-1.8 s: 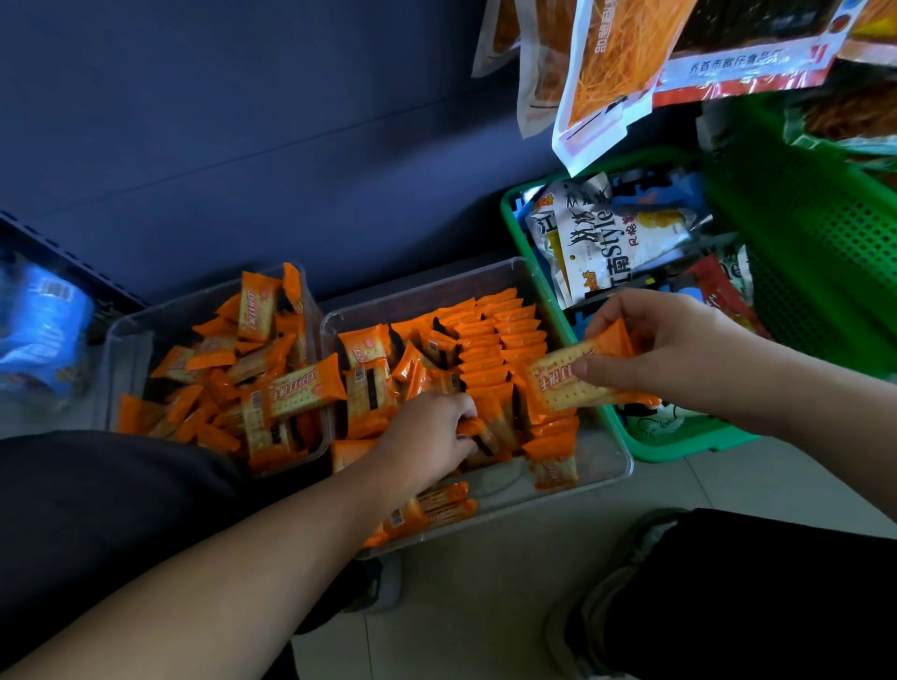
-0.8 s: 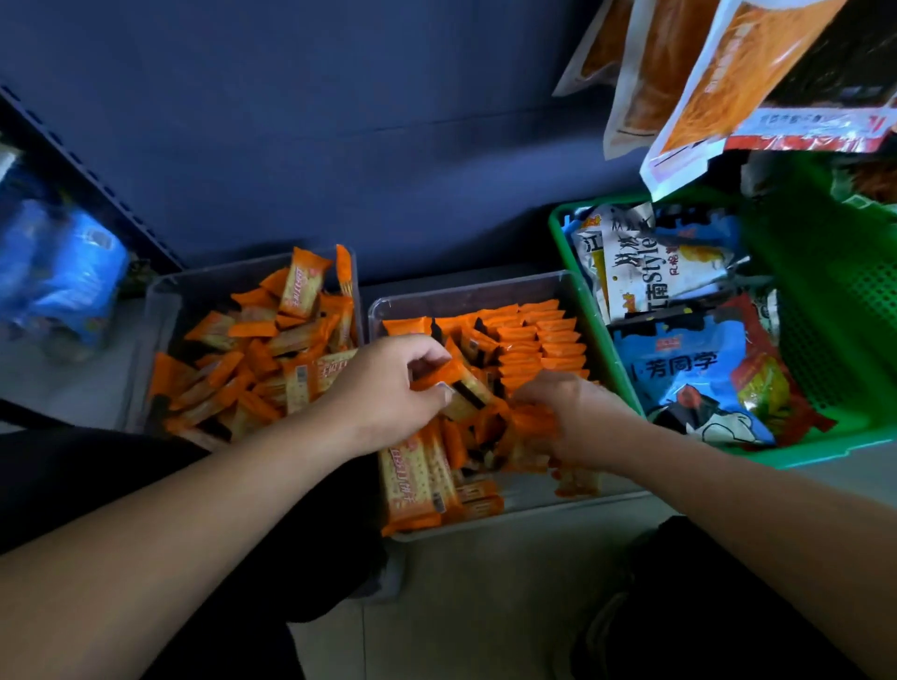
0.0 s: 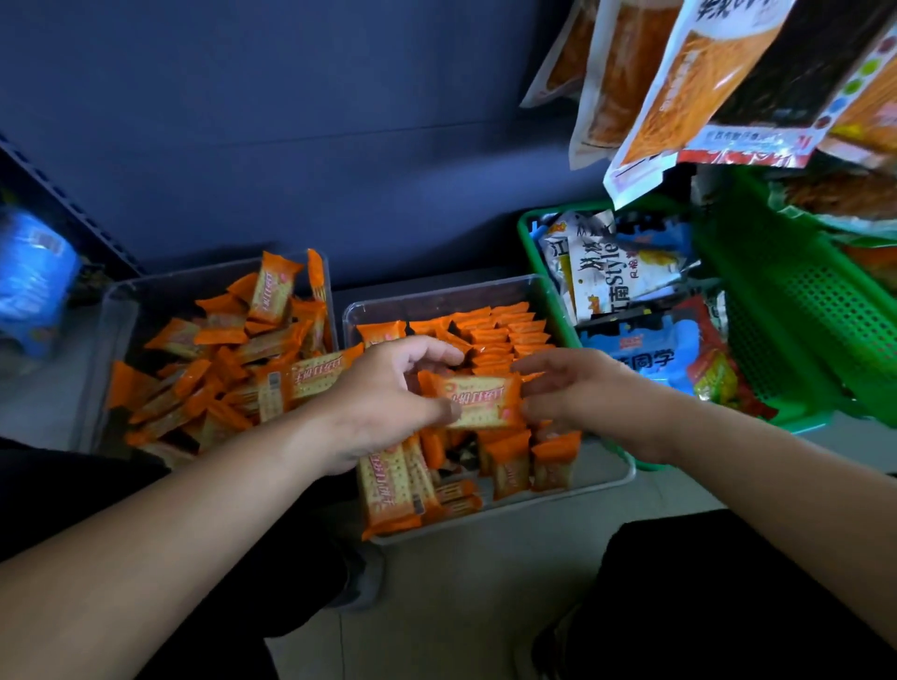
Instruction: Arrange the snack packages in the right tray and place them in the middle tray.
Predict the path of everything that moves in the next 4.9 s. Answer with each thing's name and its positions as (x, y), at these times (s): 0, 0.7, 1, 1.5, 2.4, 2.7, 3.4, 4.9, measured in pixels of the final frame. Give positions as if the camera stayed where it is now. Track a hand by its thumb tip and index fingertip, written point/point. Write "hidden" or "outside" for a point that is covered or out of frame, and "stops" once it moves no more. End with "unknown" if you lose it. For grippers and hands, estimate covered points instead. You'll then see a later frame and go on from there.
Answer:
orange cracker packet: (474, 401) (524, 471) (515, 468) (513, 469) (555, 476) stops
left hand: (463, 408)/(467, 355) (454, 408)/(469, 390) (444, 426)/(451, 401) (445, 444)/(445, 417) (516, 448)/(495, 421) (500, 438)/(501, 418) (516, 438)/(496, 426) (494, 440)/(512, 413)
right hand: (517, 412)/(511, 374) (522, 464)/(509, 443) (510, 461)/(502, 425) (516, 469)/(500, 434) (560, 422)/(560, 414) (562, 443)/(552, 426) (598, 464)/(588, 457) (524, 442)/(516, 419)

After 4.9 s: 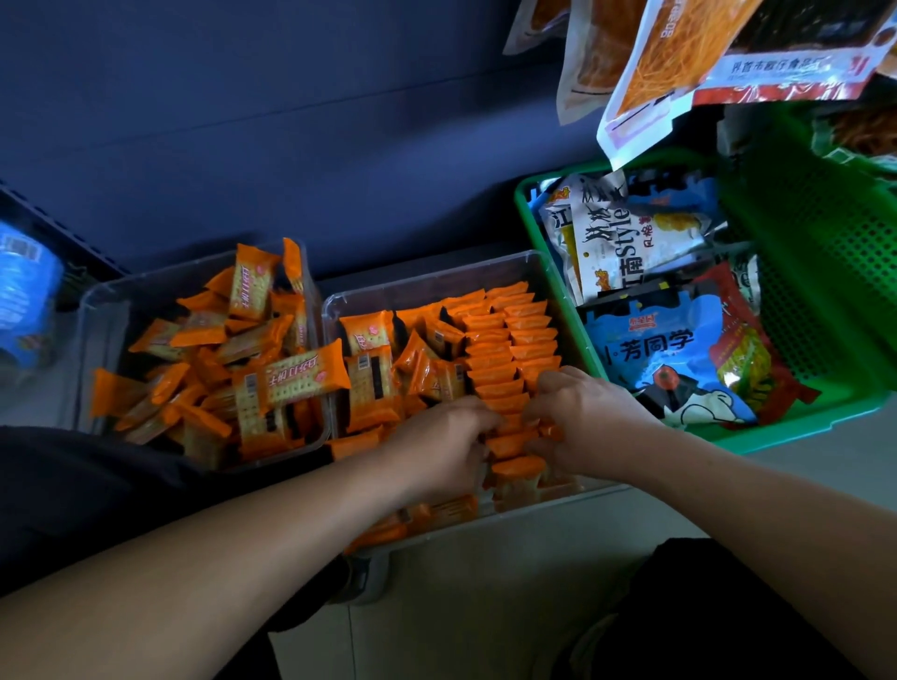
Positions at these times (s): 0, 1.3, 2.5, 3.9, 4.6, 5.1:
clear plastic tray: (474, 397) (474, 397) (470, 390) (493, 429) stops
orange cracker packet: (304, 374) (304, 374) (304, 374) (304, 394) (281, 388) (277, 358)
orange cracker packet: hidden (418, 400) (496, 366) (482, 341) (480, 339) (505, 333)
left hand: (486, 439)/(507, 408) (440, 441)/(436, 365) (493, 512)/(491, 534) (329, 333)/(316, 344) (319, 319)/(310, 315) (438, 366)/(422, 328)
right hand: (518, 441)/(512, 415) (417, 425)/(452, 412) (525, 520)/(537, 506) (459, 352)/(457, 314) (461, 345)/(453, 315) (483, 346)/(480, 330)

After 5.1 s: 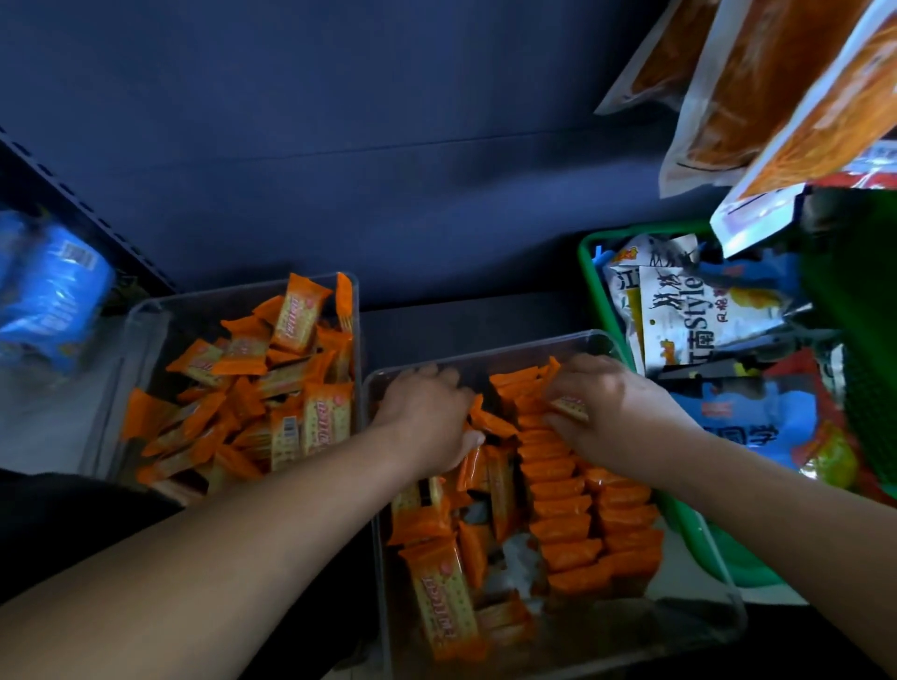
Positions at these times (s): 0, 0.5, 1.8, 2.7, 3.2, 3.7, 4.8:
orange cracker packet: (568, 405) (572, 407) (543, 387) (582, 380) (564, 421) (524, 420) (543, 395)
orange cracker packet: (491, 421) (486, 425) (473, 360) (515, 393) (540, 423) (509, 415) (484, 389)
left hand: (486, 429)/(471, 382) (494, 437)/(487, 421) (505, 397)/(460, 379) (495, 391)/(497, 307) (514, 368)/(508, 305) (480, 376)/(475, 351) (467, 384)/(469, 360)
right hand: (542, 417)/(539, 398) (545, 416)/(540, 401) (558, 384)/(540, 352) (577, 373)/(572, 351) (540, 392)/(527, 382) (506, 393)/(501, 380) (551, 369)/(545, 361)

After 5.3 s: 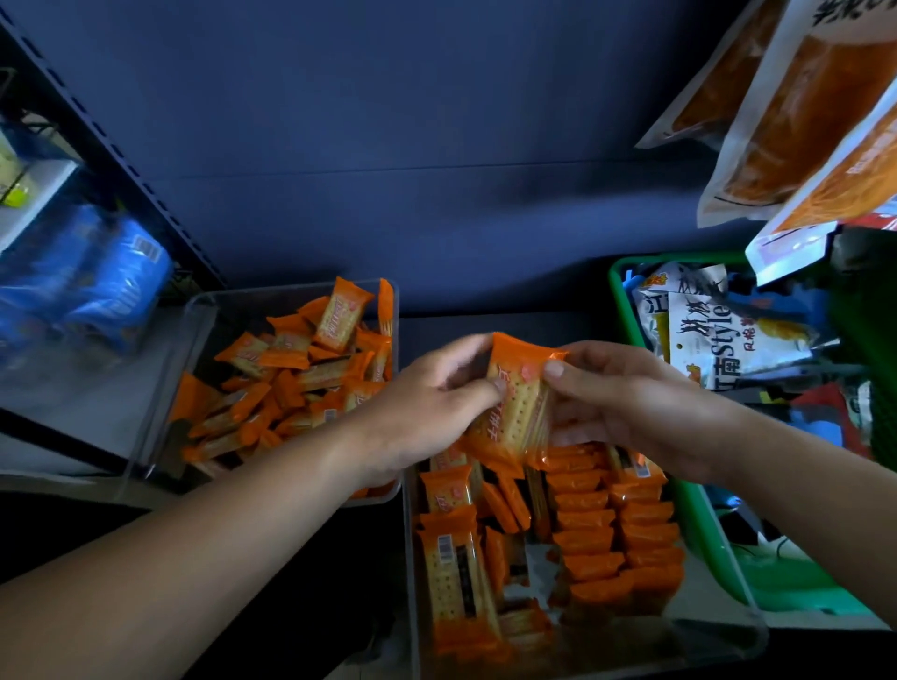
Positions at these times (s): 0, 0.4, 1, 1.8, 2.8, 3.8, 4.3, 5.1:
orange cracker packet: (533, 407) (508, 370) (501, 414) (501, 412) hidden hidden hidden hidden
orange cracker packet: (513, 405) (492, 405) (506, 425) stops
orange cracker packet: (514, 501) (514, 501) (514, 501) (513, 494) (581, 423) (615, 391) (613, 410) (600, 403)
orange cracker packet: (499, 508) (499, 508) (499, 508) (497, 502) (531, 415) (519, 395) (574, 389) (584, 405)
left hand: (506, 376)/(522, 341) (472, 404)/(464, 337) (439, 433)/(448, 402) (519, 508)/(520, 452) (567, 446)/(520, 367) (507, 381)/(512, 366) (562, 411)/(561, 365) (575, 421)/(564, 394)
right hand: (540, 378)/(532, 374) (495, 413)/(496, 364) (503, 431)/(498, 385) (543, 409)/(551, 397) (552, 456)/(569, 445) (591, 420)/(606, 383) (617, 387)/(550, 372) (599, 390)/(578, 378)

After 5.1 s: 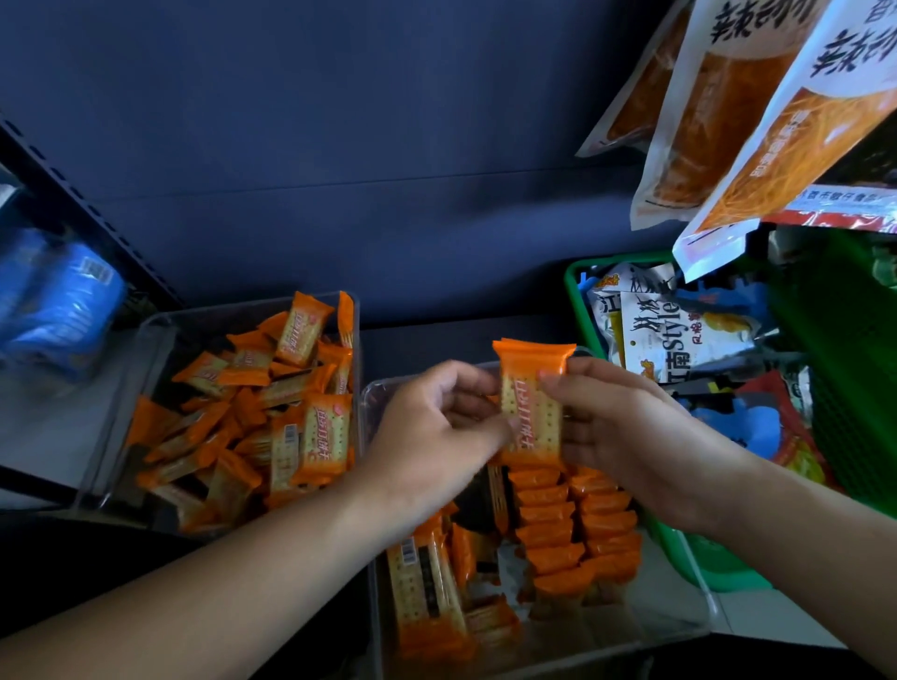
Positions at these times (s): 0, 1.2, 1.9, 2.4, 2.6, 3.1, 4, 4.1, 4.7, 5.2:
orange cracker packet: (544, 402) (625, 466) (551, 430) (474, 441) (475, 445) hidden hidden hidden hidden hidden
orange cracker packet: (530, 405) (617, 482) (542, 447) (478, 462) (479, 466) hidden hidden hidden hidden hidden
orange cracker packet: hidden (500, 563) (439, 483) (375, 433) (400, 454) (476, 423) (482, 478) (484, 481) hidden hidden
orange cracker packet: hidden hidden hidden (398, 510) (398, 510) (404, 505) (413, 497) (414, 496) (474, 492) (491, 508)
left hand: (522, 421)/(511, 395) (508, 528)/(499, 521) (412, 494)/(421, 423) (363, 450)/(370, 395) (389, 456)/(397, 421) (450, 479)/(470, 466) (405, 494)/(417, 457) (407, 499)/(415, 461) (467, 486)/(471, 460) (490, 511)/(466, 490)
right hand: (542, 389)/(526, 379) (608, 445)/(606, 424) (542, 431)/(537, 394) (477, 472)/(468, 417) (475, 473)/(470, 414) (503, 373)/(465, 421) (482, 479)/(479, 448) (489, 478)/(484, 444) (519, 452)/(521, 447) (566, 506)/(575, 508)

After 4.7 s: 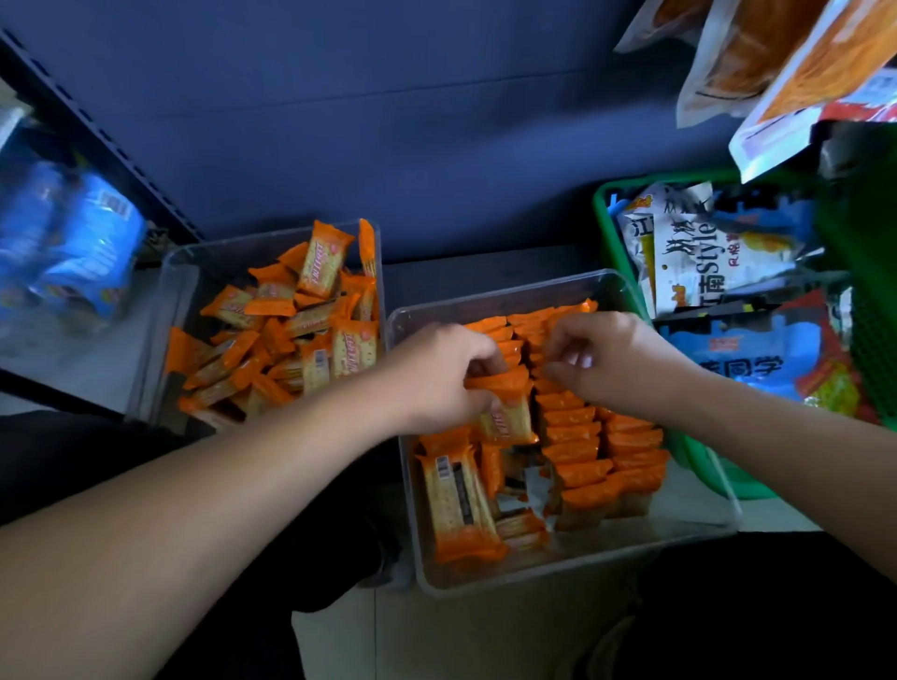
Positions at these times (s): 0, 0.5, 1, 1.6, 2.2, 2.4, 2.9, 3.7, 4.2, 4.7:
orange cracker packet: (505, 407) (519, 426) hidden hidden hidden hidden hidden hidden hidden hidden
orange cracker packet: (492, 470) (492, 470) (507, 452) (506, 390) (521, 439) (522, 439) hidden hidden hidden hidden
orange cracker packet: (457, 498) (457, 498) (457, 498) (457, 498) (457, 498) (463, 506) (491, 444) (555, 406) (522, 455) hidden
orange cracker packet: hidden hidden hidden hidden hidden hidden (468, 513) (468, 513) (471, 513) (516, 479)
left hand: (498, 400)/(501, 377) (518, 428)/(494, 409) (535, 455)/(515, 432) (467, 387)/(490, 372) (471, 497)/(467, 454) (471, 499)/(474, 454) (477, 469)/(487, 433) (477, 443)/(484, 416) (468, 510)/(460, 477) (519, 492)/(516, 458)
right hand: (548, 370)/(551, 364) (597, 418)/(606, 419) (570, 465)/(566, 430) (537, 365)/(505, 363) (521, 432)/(522, 416) (522, 429)/(517, 404) (522, 404)/(506, 387) (595, 407)/(592, 387) (529, 446)/(520, 429) (561, 422)/(561, 414)

